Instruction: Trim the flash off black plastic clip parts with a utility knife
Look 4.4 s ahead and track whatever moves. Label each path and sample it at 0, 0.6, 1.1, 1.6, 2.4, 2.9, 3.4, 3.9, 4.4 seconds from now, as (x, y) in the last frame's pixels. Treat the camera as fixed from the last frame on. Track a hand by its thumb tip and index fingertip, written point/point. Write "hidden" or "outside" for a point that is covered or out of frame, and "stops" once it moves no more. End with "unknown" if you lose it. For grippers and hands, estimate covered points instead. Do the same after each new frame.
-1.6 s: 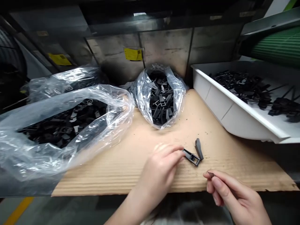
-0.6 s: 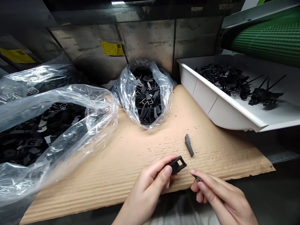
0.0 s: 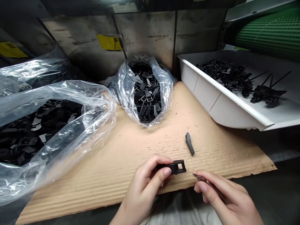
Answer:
metal utility knife: (207, 184) (206, 185) (190, 168) (185, 170) (201, 178) (197, 175) (183, 170) (190, 181) (183, 182)
black tapered clip lever with square hole: (173, 167) (179, 173) (173, 168) (174, 168) (165, 175) (170, 169) (172, 167) (173, 174) (173, 174)
left hand: (168, 170)/(174, 168) (181, 178)/(187, 175) (172, 169)/(177, 166) (173, 171)/(177, 168) (180, 183)/(184, 178) (170, 163)/(178, 157) (170, 166)/(176, 169) (170, 164)/(175, 182) (171, 165)/(174, 182)
right hand: (201, 185)/(193, 178) (194, 179)/(187, 169) (195, 174)/(185, 167) (191, 176)/(185, 179) (185, 173)/(181, 173) (188, 192)/(186, 167) (188, 179)/(178, 175) (195, 183)/(183, 181) (190, 187)/(179, 184)

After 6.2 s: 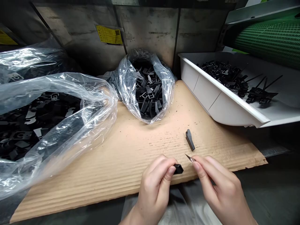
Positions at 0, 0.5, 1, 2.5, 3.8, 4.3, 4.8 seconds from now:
metal utility knife: (192, 160) (187, 172) (192, 165) (190, 166) (232, 183) (216, 178) (199, 172)
black tapered clip lever with square hole: (178, 169) (179, 168) (179, 170) (172, 173) hidden hidden hidden
black tapered clip lever with square hole: (190, 140) (190, 140) (190, 140) (190, 140) (193, 148) (204, 142) (178, 175)
left hand: (172, 165)/(180, 172) (172, 166)/(180, 169) (174, 166)/(181, 176) (178, 168)/(183, 178) (197, 141)/(195, 135) (195, 144)/(190, 145) (175, 177)/(183, 170)
right hand: (195, 167)/(189, 162) (192, 179)/(183, 172) (197, 169)/(189, 166) (177, 164)/(186, 175) (225, 185)/(215, 189) unknown

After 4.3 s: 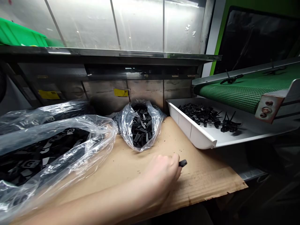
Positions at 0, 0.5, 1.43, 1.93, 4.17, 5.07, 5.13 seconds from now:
metal utility knife: (195, 201) (179, 194) (169, 192) (170, 180) (158, 196) (165, 186) (166, 185)
black tapered clip lever with square hole: (182, 164) (157, 194) (159, 189) hidden (149, 189) (149, 192) (148, 192)
left hand: (178, 168)/(174, 171) (158, 202)/(163, 192) (154, 193)/(160, 193) unknown

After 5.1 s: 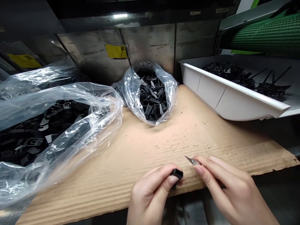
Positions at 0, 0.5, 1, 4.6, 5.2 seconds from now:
metal utility knife: (195, 162) (179, 178) hidden (166, 122) (225, 146)
black tapered clip lever with square hole: (177, 175) (171, 185) (171, 187) hidden hidden
black plastic sprue runner: hidden hidden hidden (166, 140) (184, 147)
left hand: (177, 173)/(186, 177) (170, 170)/(175, 195) (169, 171)/(175, 199) (145, 166)/(147, 147) (150, 166)/(151, 151)
right hand: (202, 172)/(192, 165) (183, 177)/(182, 198) (188, 198)/(191, 216) (157, 132)/(165, 137) (190, 132)/(193, 137)

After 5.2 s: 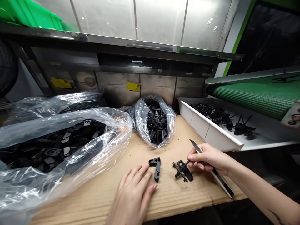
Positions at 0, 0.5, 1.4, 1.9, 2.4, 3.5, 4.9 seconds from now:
metal utility knife: (213, 171) (230, 175) hidden hidden (190, 201) hidden (191, 193)
black plastic sprue runner: (181, 170) (212, 156) (216, 157) stops
black chunky clip body: (157, 173) (165, 172) (175, 182) (182, 196) (180, 194) (185, 195) (183, 192)
left hand: (152, 185)/(153, 172) (166, 179)/(167, 172) (178, 184)/(181, 178) (190, 202)/(189, 194) (190, 202)/(187, 197) (190, 198)/(189, 190) (182, 193)/(191, 186)
right hand: (187, 156)/(189, 161) (224, 173)/(217, 163) unknown

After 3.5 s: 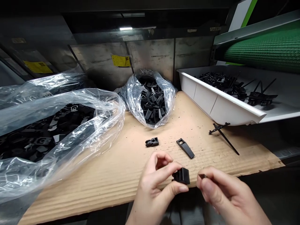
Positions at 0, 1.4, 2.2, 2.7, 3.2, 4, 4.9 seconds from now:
metal utility knife: hidden (188, 173) (195, 178) (190, 176) (202, 170) (190, 166) (211, 174)
black chunky clip body: (181, 176) (178, 173) (178, 172) (180, 175) (179, 173) (180, 164) (181, 164)
left hand: (186, 179)/(186, 171) (177, 174)/(187, 168) (181, 175)/(187, 174) (184, 178)/(191, 179) (182, 178)/(187, 169) (181, 173)/(184, 158) (181, 174)/(183, 159)

